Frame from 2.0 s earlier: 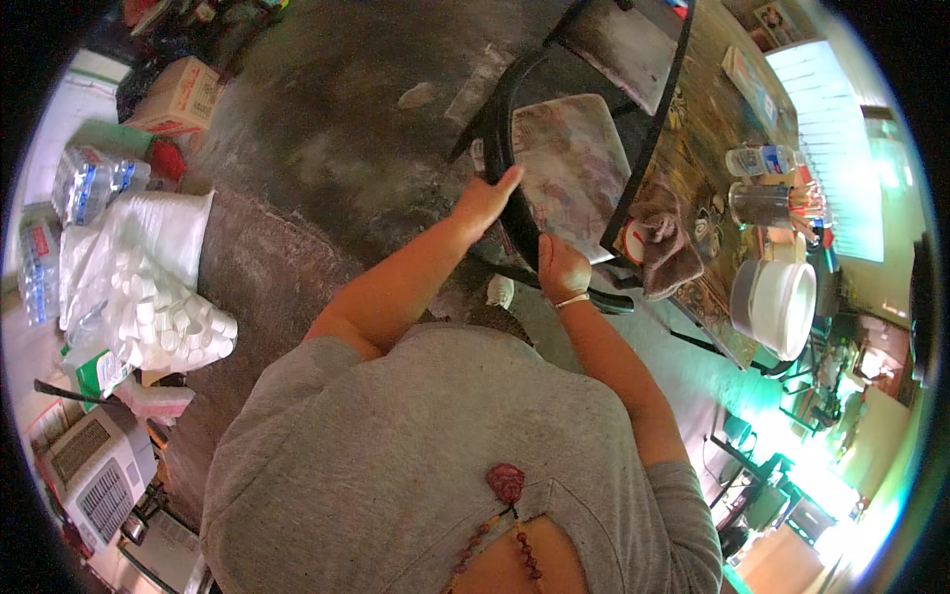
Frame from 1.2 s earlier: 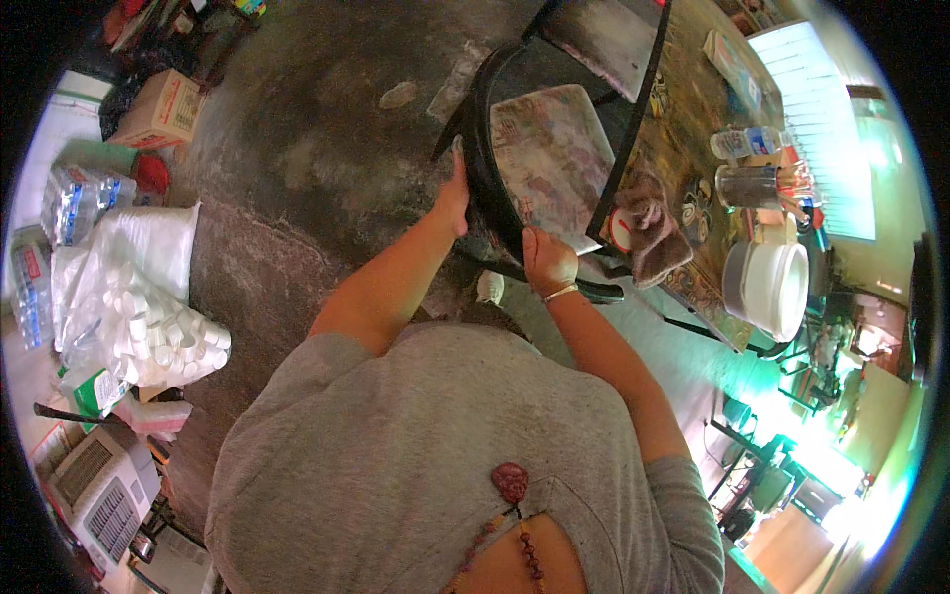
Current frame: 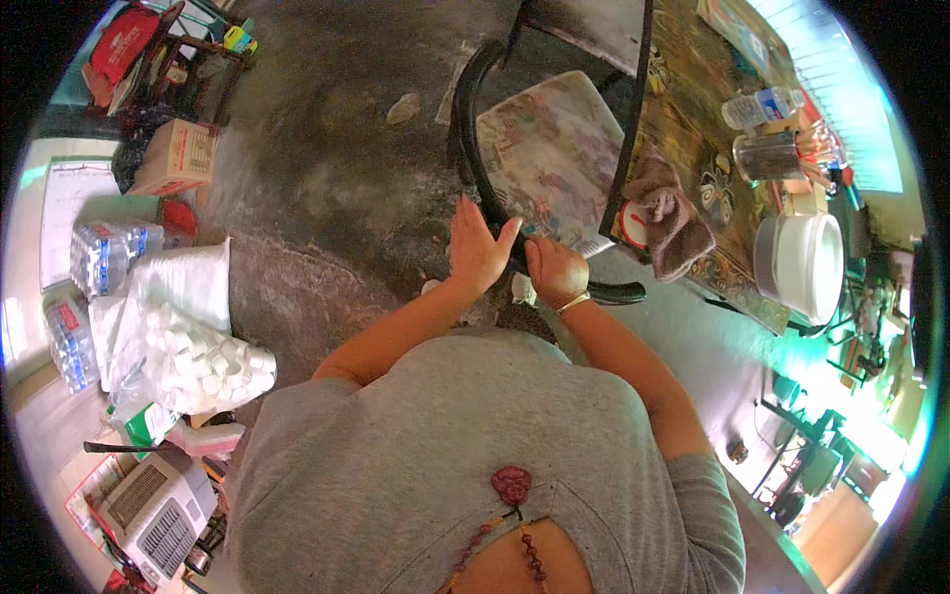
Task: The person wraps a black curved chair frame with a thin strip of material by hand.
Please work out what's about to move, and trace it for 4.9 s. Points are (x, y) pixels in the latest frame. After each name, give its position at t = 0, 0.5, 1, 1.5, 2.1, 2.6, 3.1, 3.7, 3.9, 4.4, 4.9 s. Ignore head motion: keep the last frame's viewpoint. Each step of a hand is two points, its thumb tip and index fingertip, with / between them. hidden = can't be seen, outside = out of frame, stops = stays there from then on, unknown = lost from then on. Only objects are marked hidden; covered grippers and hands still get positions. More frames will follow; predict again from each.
steel wool scrubber: (497, 208) (494, 235) (491, 258) (494, 251) (476, 226) (453, 164) (472, 105) (470, 137) (454, 110) (497, 185) (510, 217)
left hand: (508, 209)/(456, 186) (487, 145)/(447, 148) (462, 189)/(498, 210) (473, 194)/(496, 195) (465, 176)/(486, 179) (466, 162)/(458, 162) (479, 107)/(466, 101) (491, 147)/(471, 140) (479, 113)/(454, 118) (506, 184)/(489, 181) (517, 217)/(500, 216)

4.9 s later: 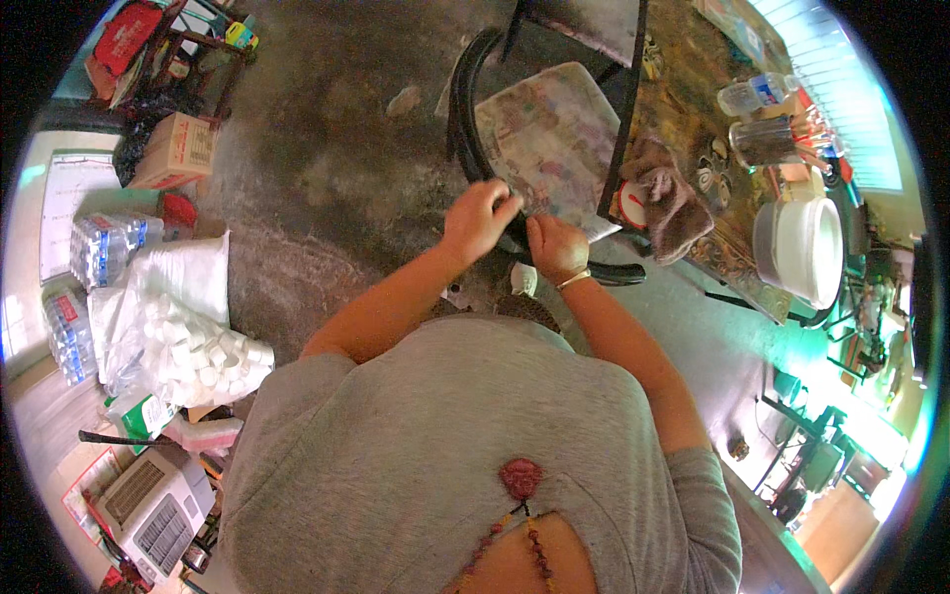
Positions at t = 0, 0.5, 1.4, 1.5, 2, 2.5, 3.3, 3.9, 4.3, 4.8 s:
steel wool scrubber: (509, 198) (456, 221) (580, 229) (571, 228) (556, 239) (484, 167) (482, 171) (470, 136) (493, 189) (553, 240)
left hand: (517, 197)/(499, 197) (452, 162)/(445, 171) (515, 187)/(444, 170) (508, 188)/(442, 169) (473, 160)/(418, 146) (449, 109)/(430, 120) (428, 121)/(434, 131) (437, 115)/(447, 122) (430, 121)/(433, 128) (458, 122)/(441, 122)
right hand: (531, 223)/(535, 223) (531, 215)/(531, 210) (573, 244)/(583, 233) (563, 246)/(574, 244) (546, 247)/(555, 253) (476, 183)/(479, 195) (486, 181)/(477, 169) (470, 145)/(457, 138) (491, 197)/(486, 217) (549, 252)/(533, 248)

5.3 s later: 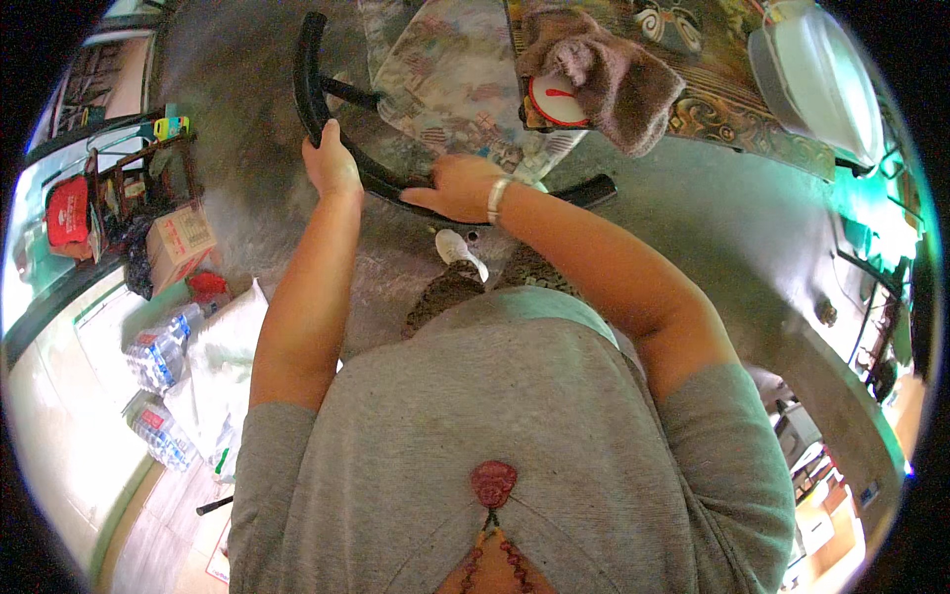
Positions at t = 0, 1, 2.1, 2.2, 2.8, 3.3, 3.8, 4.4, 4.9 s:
steel wool scrubber: (426, 178) (549, 176) (340, 83) (328, 70) (519, 179) (445, 194) (427, 187) (515, 176) (492, 195)
left hand: (330, 120)/(318, 127) (332, 117)/(313, 131) (316, 122)/(320, 119) (313, 119)/(315, 120) (319, 117)/(310, 123) (349, 117)/(307, 117) (358, 109)/(314, 107) stops
right hand: (409, 198)/(451, 195) (525, 187)/(563, 191) (315, 85)/(341, 107) (303, 75)/(326, 96) (488, 195)/(524, 183) (465, 219)/(452, 179) (433, 224)/(429, 177) (498, 179)/(535, 174) (459, 208)/(494, 184)

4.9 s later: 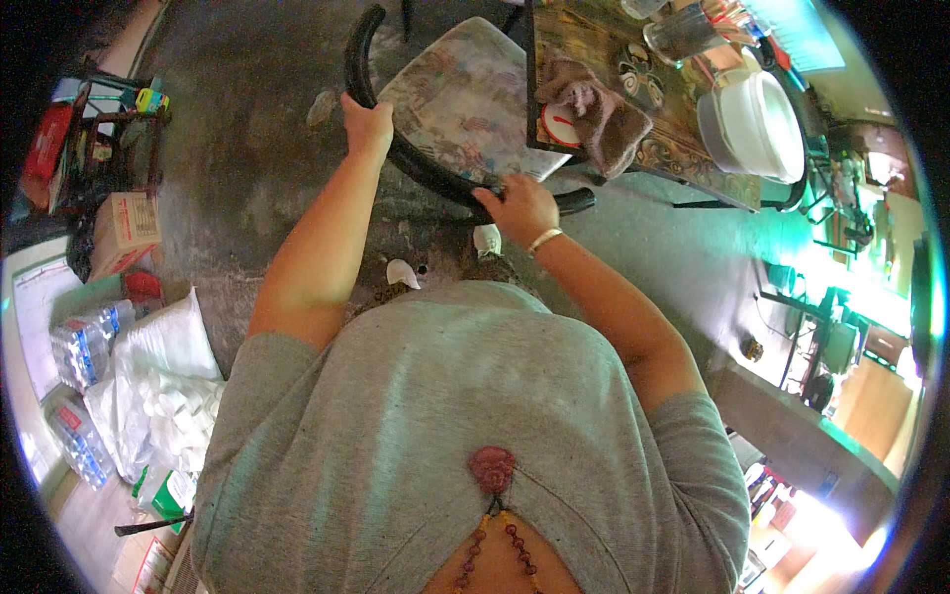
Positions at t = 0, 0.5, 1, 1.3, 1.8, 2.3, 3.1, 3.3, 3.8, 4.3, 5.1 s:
steel wool scrubber: (496, 190) (515, 195) (439, 174) (521, 195) (555, 196) (544, 197) (526, 200) (472, 186) (485, 185) (479, 193) (507, 198)
left hand: (384, 104)/(339, 94) (376, 106)/(332, 94) (435, 147)/(410, 150) (468, 175)/(450, 182) (466, 173)/(454, 176) (468, 173)/(456, 173) (468, 171)/(456, 172) (465, 161)/(450, 164) (464, 160)/(444, 163) (424, 147)/(399, 150) (411, 112)/(395, 117)
right hand: (469, 195)/(495, 184) (497, 196)/(520, 190) (431, 194)/(456, 177) (495, 196)/(513, 193) (530, 190)/(544, 188) (548, 192)/(560, 192) (514, 199)/(527, 191) (461, 191)/(476, 180) (472, 184)/(486, 172) (466, 193)/(483, 182) (486, 187)/(506, 187)

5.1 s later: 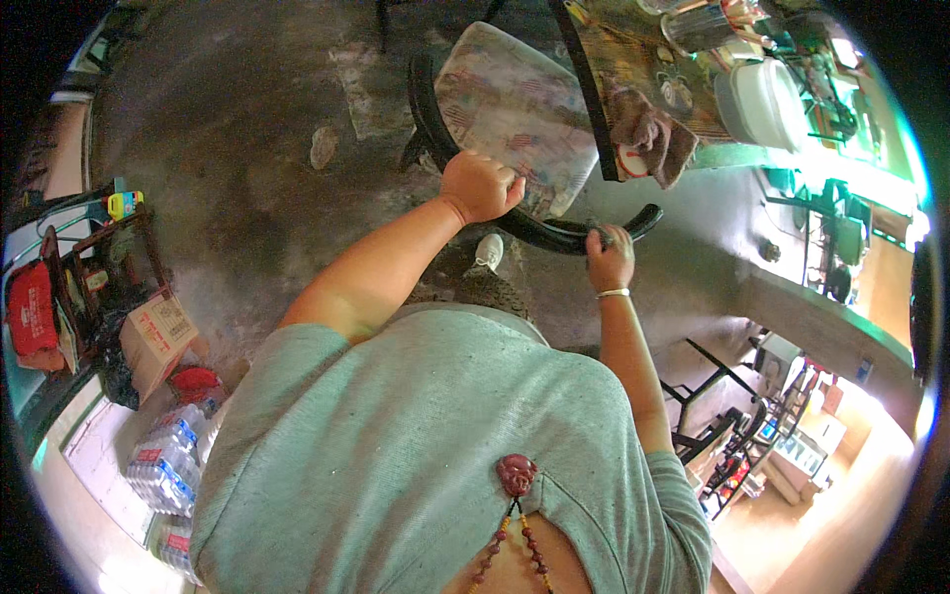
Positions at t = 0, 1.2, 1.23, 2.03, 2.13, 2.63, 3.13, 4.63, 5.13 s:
steel wool scrubber: (606, 238) (588, 243) (606, 242) (540, 216) (546, 222) (608, 235) (646, 201) (627, 212) (637, 211)
right hand: (588, 231)/(601, 225) (582, 237)/(592, 234) (591, 235)/(601, 231) (536, 222)/(549, 225) (547, 224)/(558, 227) (601, 228)/(615, 224) (635, 203)/(644, 202) (613, 216)/(626, 217) (625, 218)/(634, 220)

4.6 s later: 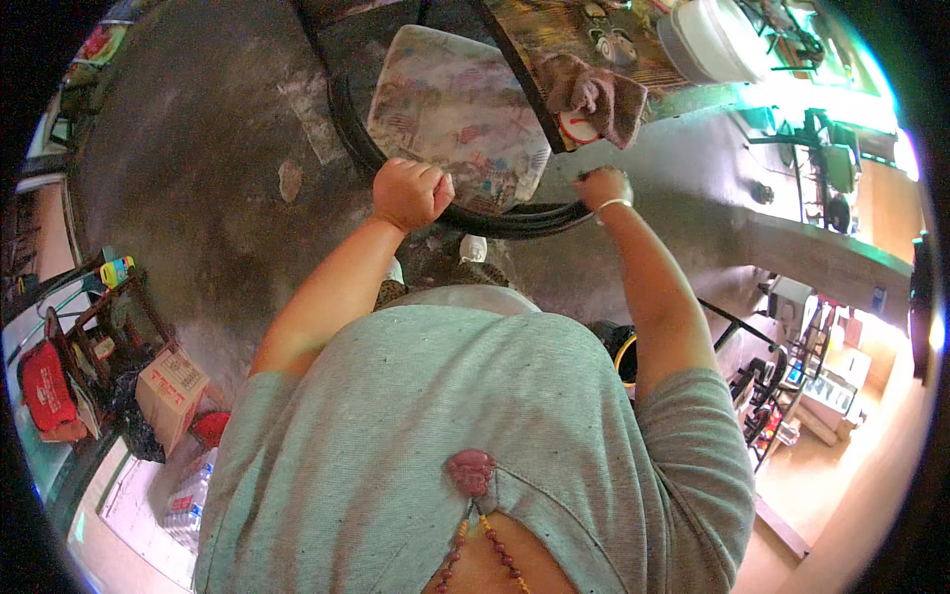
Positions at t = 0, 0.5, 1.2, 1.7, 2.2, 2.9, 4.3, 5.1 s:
steel wool scrubber: (585, 178) (592, 175) (575, 193) (448, 214) (477, 222) (611, 165) (555, 209) (608, 161)
left hand: (446, 178)/(430, 187) (442, 176)/(428, 184) (440, 178)/(426, 186) (442, 173)/(428, 181) (476, 189)/(452, 202) (463, 199)/(447, 209) (513, 236)/(508, 203) (514, 236)/(509, 202)
right hand: (570, 185)/(586, 184) (581, 185)/(592, 185) (558, 193)/(574, 193) (435, 231)/(463, 205) (459, 243)/(490, 208) (606, 159)/(609, 163) (549, 204)/(567, 194) (601, 162)/(603, 168)

